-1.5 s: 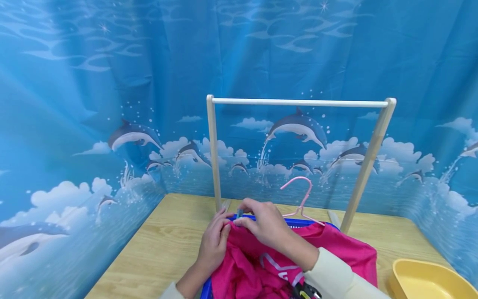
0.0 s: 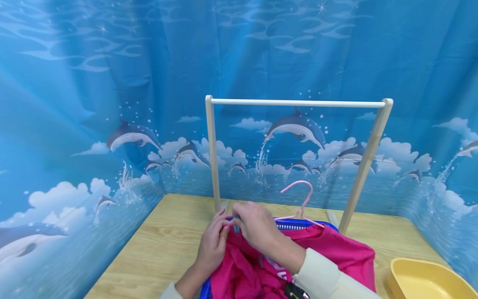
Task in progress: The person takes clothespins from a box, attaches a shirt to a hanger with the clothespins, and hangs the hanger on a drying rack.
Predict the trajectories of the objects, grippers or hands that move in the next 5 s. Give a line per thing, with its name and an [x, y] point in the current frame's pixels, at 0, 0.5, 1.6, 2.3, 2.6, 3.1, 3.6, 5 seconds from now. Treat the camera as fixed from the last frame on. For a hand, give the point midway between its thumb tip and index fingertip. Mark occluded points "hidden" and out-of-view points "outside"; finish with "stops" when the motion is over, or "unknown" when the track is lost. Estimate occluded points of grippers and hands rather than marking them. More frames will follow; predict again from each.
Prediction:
right hand: [233, 222] [233, 223] [235, 227] [242, 230] [246, 231] [256, 236] [264, 235] [292, 235]

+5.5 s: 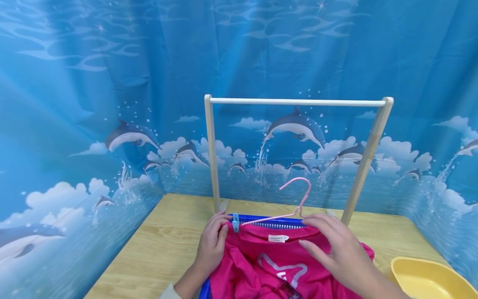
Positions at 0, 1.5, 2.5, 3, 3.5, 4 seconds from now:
right hand: [301, 233] [316, 229] [344, 221] [362, 223] [373, 229] [383, 232]

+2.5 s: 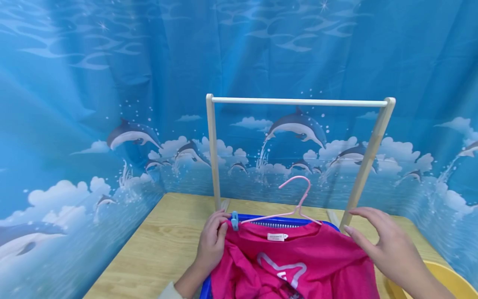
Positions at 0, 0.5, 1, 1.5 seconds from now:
right hand: [345, 221] [363, 223] [374, 229] [384, 233]

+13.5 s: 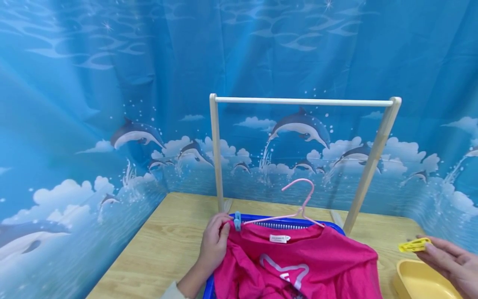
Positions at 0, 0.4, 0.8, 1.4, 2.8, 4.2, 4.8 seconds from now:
yellow clothespin: hidden [402, 241] [386, 239] [379, 238] [363, 235] [358, 241] [356, 241]

